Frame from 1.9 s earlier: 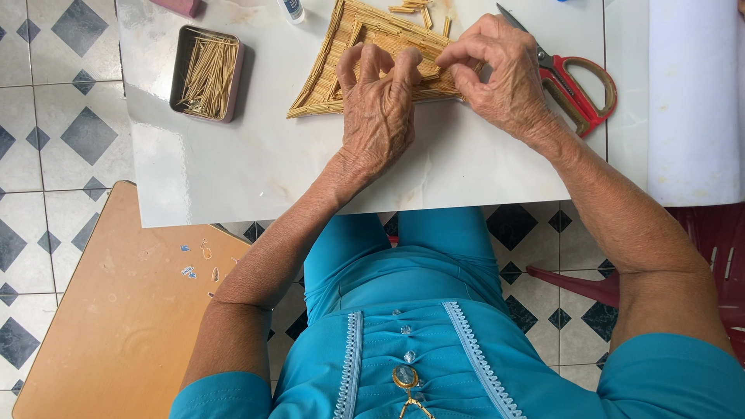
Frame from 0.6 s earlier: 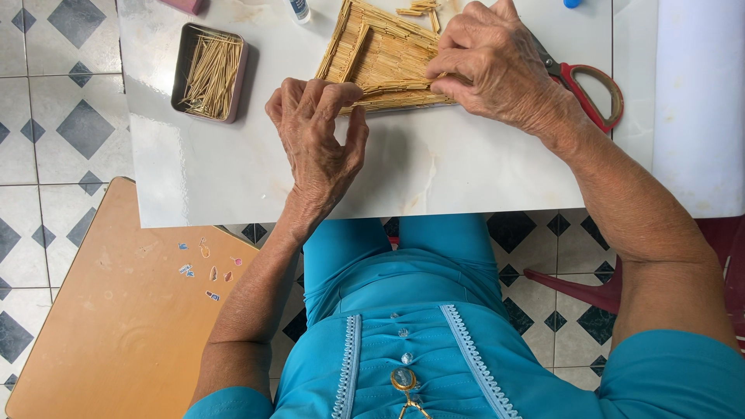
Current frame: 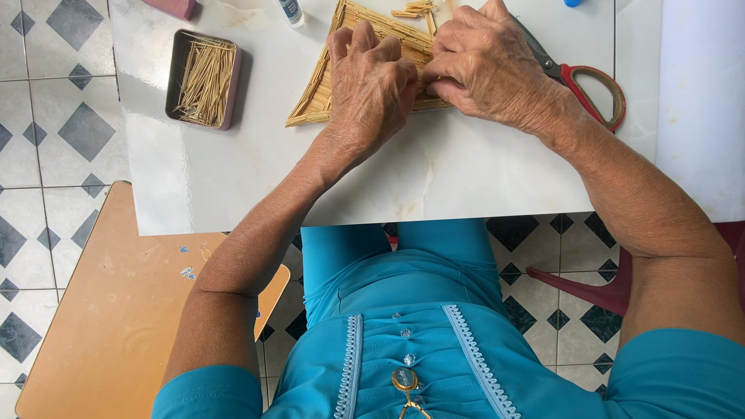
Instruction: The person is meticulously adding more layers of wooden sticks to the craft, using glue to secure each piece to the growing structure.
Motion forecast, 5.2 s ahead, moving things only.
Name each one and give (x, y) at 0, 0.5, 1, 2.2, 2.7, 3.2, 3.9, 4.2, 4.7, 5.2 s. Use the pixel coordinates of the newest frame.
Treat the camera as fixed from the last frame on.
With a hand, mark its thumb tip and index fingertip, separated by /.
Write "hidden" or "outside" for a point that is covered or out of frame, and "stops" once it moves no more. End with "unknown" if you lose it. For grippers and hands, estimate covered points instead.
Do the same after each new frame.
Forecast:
left hand: (406, 70)/(401, 86) (406, 68)/(401, 86) (422, 66)/(425, 76) (412, 84)/(411, 96) (412, 73)/(414, 76) (416, 77)/(424, 81) (414, 71)/(417, 87) (405, 71)/(406, 98) (399, 73)/(428, 75) (371, 65)/(394, 57)
right hand: (424, 79)/(429, 71) (429, 72)/(436, 70) (425, 81)/(433, 74) (436, 68)/(451, 72) (442, 78)/(447, 71) (447, 69)/(443, 74) (443, 79)/(441, 77) (442, 76)/(436, 78) (448, 66)/(436, 75) outside/(470, 1)

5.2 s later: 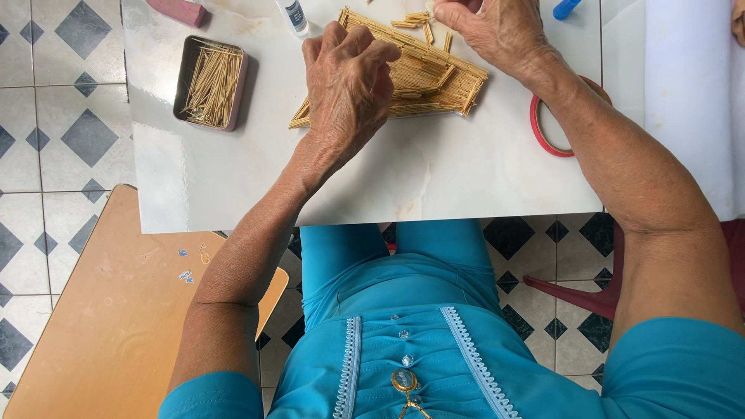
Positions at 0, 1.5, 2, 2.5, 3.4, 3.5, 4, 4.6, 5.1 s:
short wooden stick piece: (447, 42) (447, 42) (447, 42) outside hidden hidden hidden outside (426, 15)
thin wooden sticks: hidden hidden hidden hidden hidden hidden hidden outside (383, 5)
left hand: (372, 70)/(394, 63) (378, 59)/(390, 54) (403, 36)/(409, 47) (415, 20)/(422, 13) outside/(429, 4) outside outside outside outside
right hand: (439, 9)/(465, 13) (455, 17)/(472, 22) (462, 20)/(442, 24) (447, 12)/outside (452, 7)/outside (451, 10)/outside outside (445, 6)/(455, 6) (432, 19)/(434, 18)

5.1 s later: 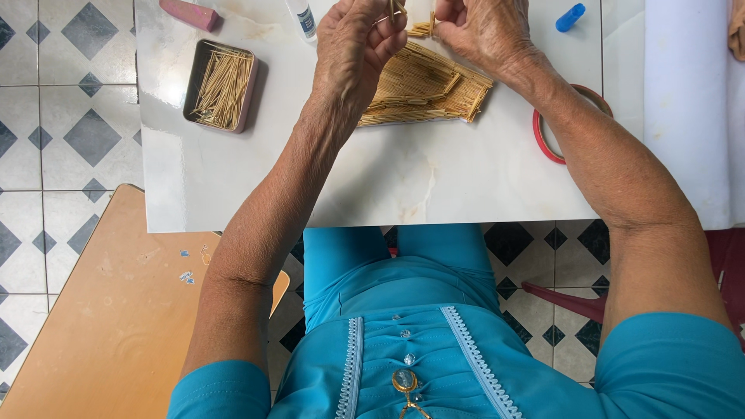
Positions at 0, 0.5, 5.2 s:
left hand: outside/(381, 2) outside/(399, 4) (464, 18)/(472, 8)
right hand: (437, 28)/(439, 26) outside/(465, 6) unknown

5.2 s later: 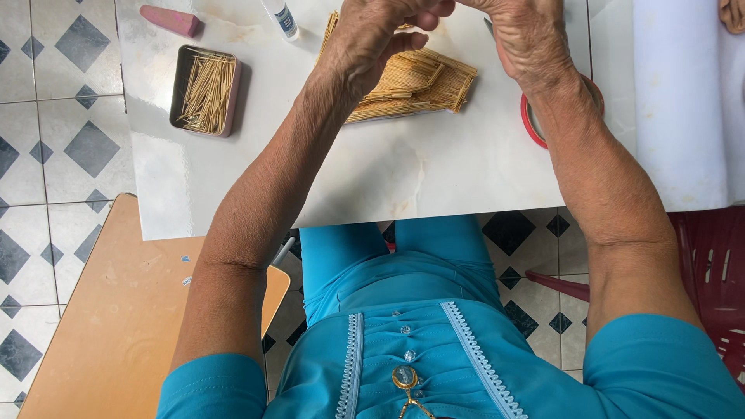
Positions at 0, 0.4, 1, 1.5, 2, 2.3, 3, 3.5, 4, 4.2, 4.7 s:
left hand: (434, 6)/outside (421, 42)/(417, 52) (376, 88)/(385, 84) (391, 88)/(399, 88) (391, 88)/(402, 91) (387, 89)/(399, 94) (402, 87)/(400, 91) (410, 82)/(404, 86) (390, 87)/(405, 93) (393, 84)/(408, 91) (396, 82)/(409, 92)

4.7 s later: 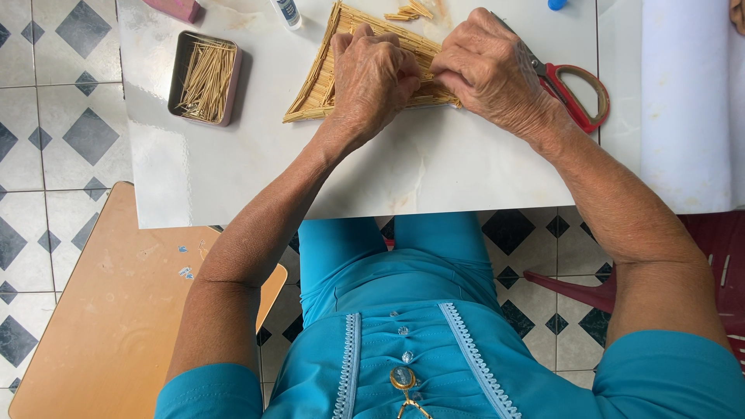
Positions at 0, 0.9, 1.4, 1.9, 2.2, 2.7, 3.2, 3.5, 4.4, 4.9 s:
right hand: (434, 61)/(438, 67) (445, 69)/(434, 64) (444, 56)/(444, 63) (447, 61)/(437, 63) (447, 63)/(442, 68) (469, 64)/(472, 73) (474, 48)/(463, 59) (433, 73)/(436, 66) (429, 77)/(428, 76) (442, 62)/(441, 66)

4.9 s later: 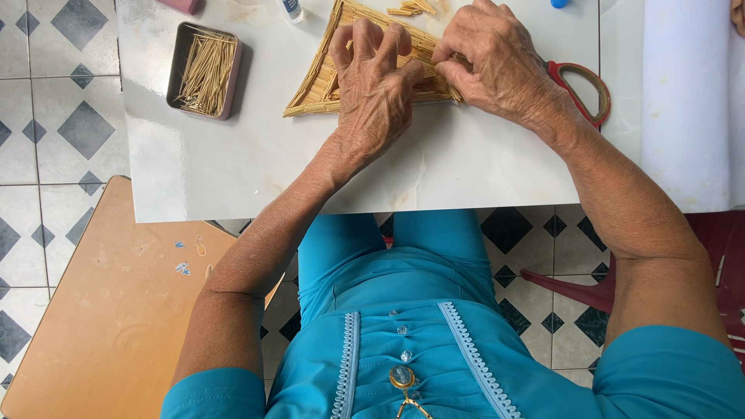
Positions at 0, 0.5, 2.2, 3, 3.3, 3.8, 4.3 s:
short wooden stick piece: hidden hidden (445, 23) (476, 10) (459, 46) (440, 63) (437, 63)
small bundle of short sticks: hidden hidden outside (414, 5) hidden hidden hidden
left hand: (393, 72)/(409, 82) (377, 85)/(400, 75) outside/(427, 1) (400, 10)/(408, 13) (377, 55)/(382, 54) (379, 77)/(384, 76) (373, 81)/(377, 80)
right hand: (446, 56)/(445, 60) (452, 61)/(443, 63) (458, 15)/(456, 17) (469, 3)/outside (457, 47)/(464, 41) (441, 53)/(453, 48) (454, 50)/(446, 47)

